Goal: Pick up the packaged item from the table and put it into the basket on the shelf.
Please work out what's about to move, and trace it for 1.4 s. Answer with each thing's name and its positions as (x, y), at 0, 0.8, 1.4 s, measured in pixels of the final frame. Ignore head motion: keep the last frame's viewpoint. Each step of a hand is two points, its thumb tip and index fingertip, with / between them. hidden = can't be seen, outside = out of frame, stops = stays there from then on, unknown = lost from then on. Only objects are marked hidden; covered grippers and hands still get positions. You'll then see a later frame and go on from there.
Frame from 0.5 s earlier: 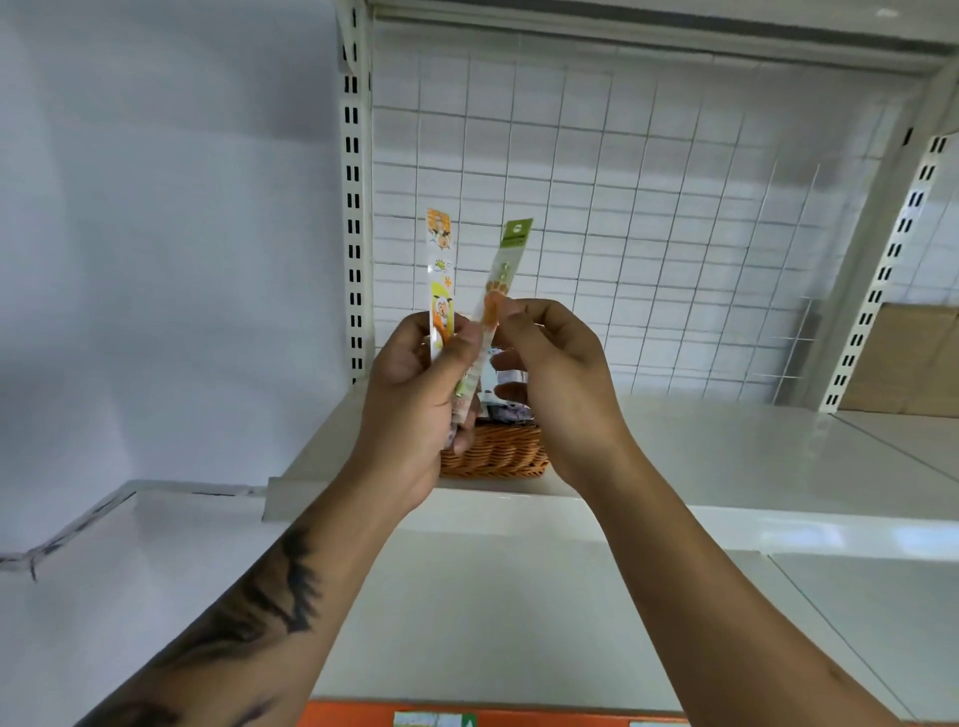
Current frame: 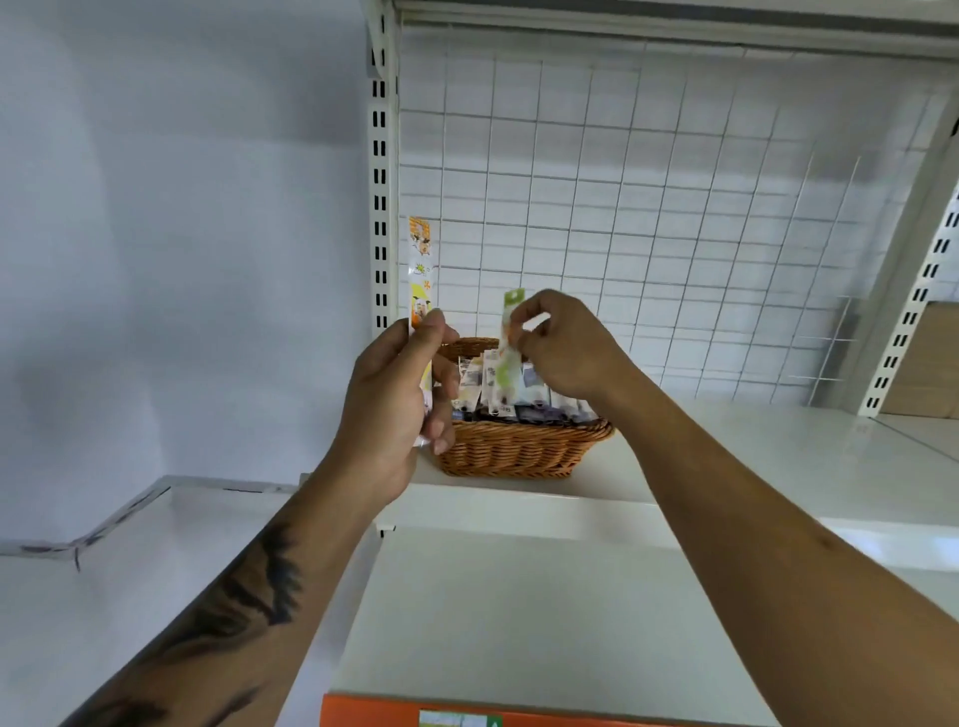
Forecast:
orange-topped snack stick packet: (421, 318) (470, 330) (516, 337)
left hand: (433, 318)/(454, 342) (460, 336)/(477, 354) (408, 428)/(384, 407)
right hand: (520, 324)/(516, 324) (489, 365)/(496, 355) (537, 333)/(528, 323)

